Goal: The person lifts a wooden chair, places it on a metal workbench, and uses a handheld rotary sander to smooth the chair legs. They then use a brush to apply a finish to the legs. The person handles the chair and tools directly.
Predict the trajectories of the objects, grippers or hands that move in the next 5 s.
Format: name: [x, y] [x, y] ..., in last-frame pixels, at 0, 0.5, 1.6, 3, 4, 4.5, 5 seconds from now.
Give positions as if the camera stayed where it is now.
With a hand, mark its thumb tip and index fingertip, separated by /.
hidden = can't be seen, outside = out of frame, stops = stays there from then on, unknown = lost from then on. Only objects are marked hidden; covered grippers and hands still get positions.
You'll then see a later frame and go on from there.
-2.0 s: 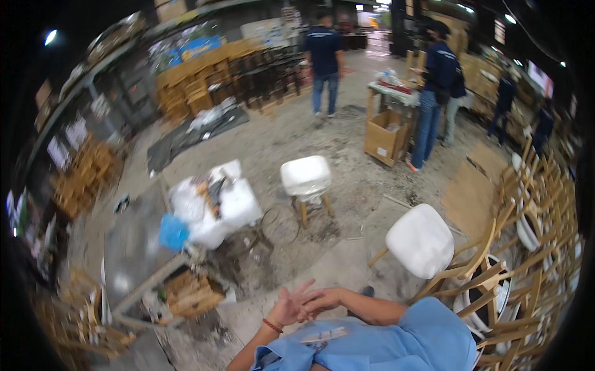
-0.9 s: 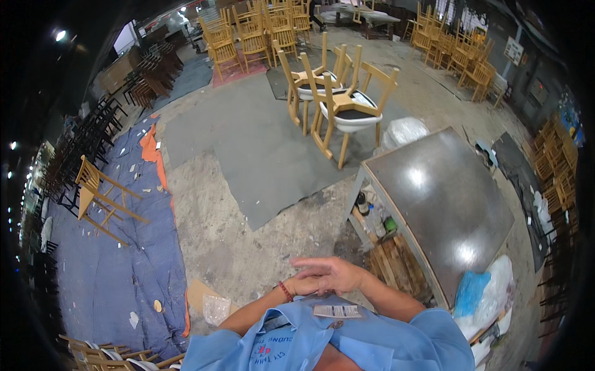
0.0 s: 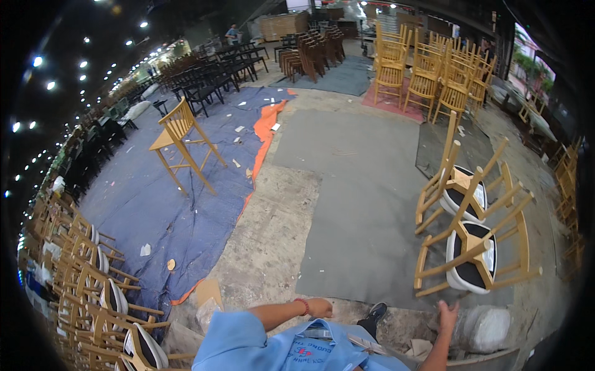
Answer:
wooden chair with white cushioned seat: [470, 258] [475, 250] [389, 282] hidden hidden hidden hidden
left hand: [333, 316]/[328, 314] [308, 307]/[300, 308] [229, 216]/[258, 202] unknown
right hand: [440, 303]/[457, 299] [460, 260]/[464, 251] unknown

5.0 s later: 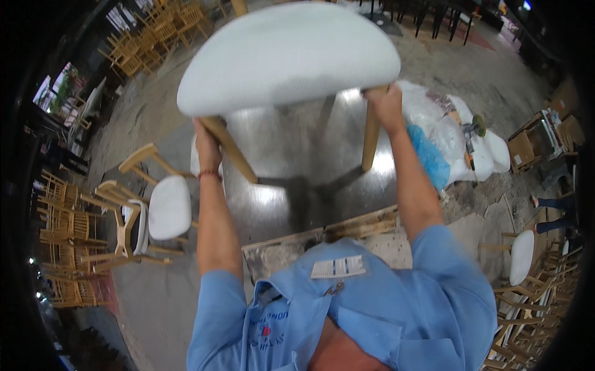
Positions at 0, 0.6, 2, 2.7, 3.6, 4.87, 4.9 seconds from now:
wooden chair with white cushioned seat: [290, 65] [292, 63] [207, 83] [319, 62] [316, 70] [276, 64] [276, 60]
small flat wooden shim: hidden hidden hidden hidden [262, 213] [274, 196] [274, 196]
left hand: [197, 121]/[213, 117] [220, 127]/[220, 125] [208, 116]/[202, 115] [234, 240]/[231, 240] [259, 216]/[257, 217] [247, 102]/[238, 107] [247, 102]/[238, 107]
right hand: [367, 95]/[371, 85] [372, 86]/[378, 76] [422, 225]/[418, 225] [410, 250]/[408, 254] [370, 130]/[373, 126] [357, 100]/[361, 100] [356, 98]/[360, 99]

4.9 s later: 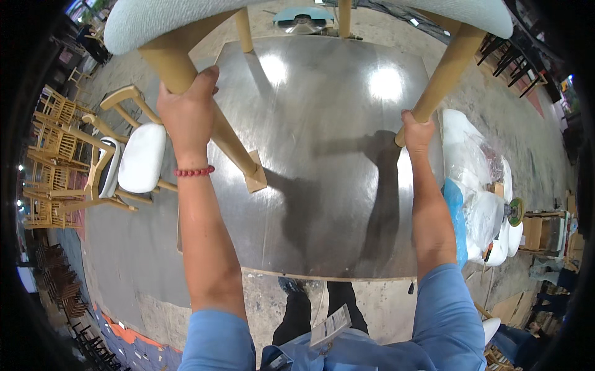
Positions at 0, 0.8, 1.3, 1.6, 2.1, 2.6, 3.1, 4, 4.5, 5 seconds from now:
wooden chair with white cushioned seat: [311, 14] outside outside outside outside [348, 64] [350, 53] [361, 55] [380, 43] [372, 49]
small flat wooden shim: [255, 173] [255, 173] [255, 173] [255, 173] [255, 173] [255, 173] hidden hidden hidden [227, 179]
left hand: [215, 69]/[202, 73] [223, 57]/[210, 62] [225, 57]/[211, 61] [226, 58]/[211, 64] [220, 67]/[204, 71] [198, 143]/[188, 115] [229, 185]/[218, 168] [249, 205]/[235, 195] [252, 205]/[233, 190] [204, 213]/[194, 207]
right hand: [404, 111]/[409, 114] [401, 91]/[406, 92] [399, 87]/[404, 88] [397, 83]/[402, 85] [396, 87]/[400, 87] [398, 209]/[403, 212] [421, 259]/[434, 256] [394, 281]/[390, 269] [406, 149]/[412, 107] [423, 220]/[422, 136]

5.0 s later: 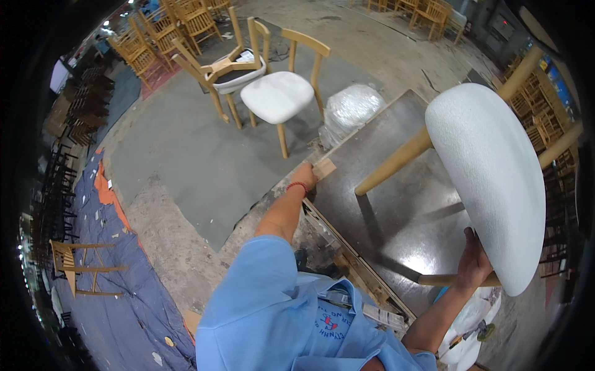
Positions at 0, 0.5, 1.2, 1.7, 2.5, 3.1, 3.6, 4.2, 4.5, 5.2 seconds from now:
wooden chair with white cushioned seat: [490, 181] [498, 187] [498, 188] [491, 183] [474, 170] [459, 230] [421, 317] outside outside outside
small flat wooden shim: [324, 169] [329, 149] [336, 153] hidden hidden hidden hidden hidden hidden hidden
left hand: [317, 178]/[311, 168] [321, 155]/[319, 151] [323, 158]/[323, 158] [325, 168]/[322, 166] [432, 141]/[431, 127] [356, 241]/[366, 221] [424, 178]/[440, 180] unknown
right hand: [484, 248]/[496, 224] [476, 282]/[481, 272] [484, 294]/[485, 287] [492, 286]/[499, 279] [491, 271]/[498, 267] unknown

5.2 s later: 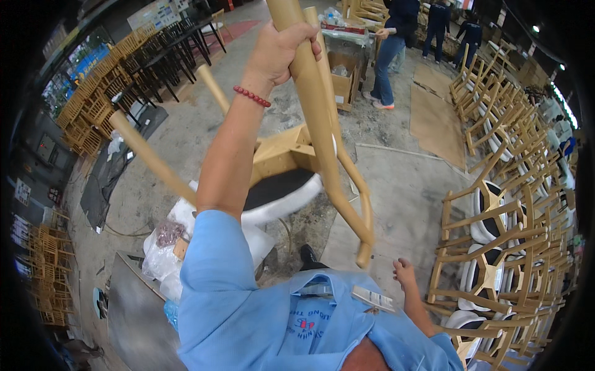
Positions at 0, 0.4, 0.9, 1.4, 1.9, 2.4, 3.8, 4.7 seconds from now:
wooden chair with white cushioned seat: [277, 176] [271, 141] [273, 148] stops
handheld rotary sander with yellow-green disc: [201, 237] [201, 237] [201, 237] [207, 237] [200, 209] [257, 90] [254, 137] [287, 87]
left hand: [316, 28]/[311, 30] [276, 101]/[271, 98] [256, 199]/[246, 193] [226, 249]/[224, 253] [222, 213]/[203, 213] [309, 138]/[275, 112] [279, 168]/[268, 163] [277, 176]/[264, 169]
right hand: [395, 261]/[396, 260] [391, 273]/[391, 276] [373, 197]/[371, 199] [364, 218]/[364, 219] [251, 180]/[236, 167] [262, 102]/[267, 81] [273, 138]/[272, 119] [301, 89]/[304, 79]

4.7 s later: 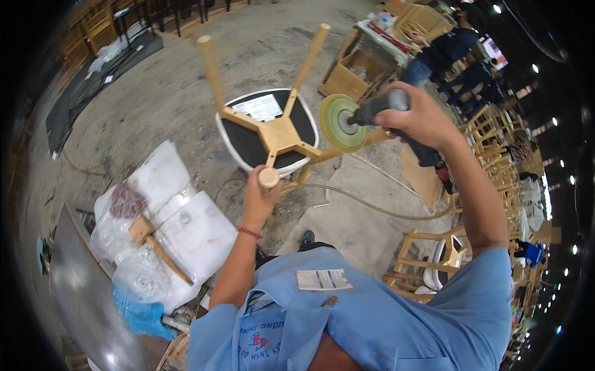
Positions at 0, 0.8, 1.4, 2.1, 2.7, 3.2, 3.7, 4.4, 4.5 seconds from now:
handheld rotary sander with yellow-green disc: [374, 113] [428, 130] [425, 117] [416, 111] [421, 147] [423, 135] [422, 99] [443, 109] [444, 108]
left hand: [280, 183]/[267, 168] [372, 149]/[368, 134] [373, 149]/[366, 139] [374, 150]/[371, 140] [372, 152]/[369, 140] [373, 147]/[371, 137] [372, 149]/[368, 137] [386, 145]/[379, 133] [386, 146]/[381, 135]
right hand: [380, 118]/[382, 103] [419, 144]/[413, 127] [418, 130]/[414, 114] [416, 121]/[410, 111] [422, 159]/[420, 148] [418, 157]/[415, 136] [420, 104]/[418, 92] [440, 116]/[439, 106] [441, 116]/[440, 105]

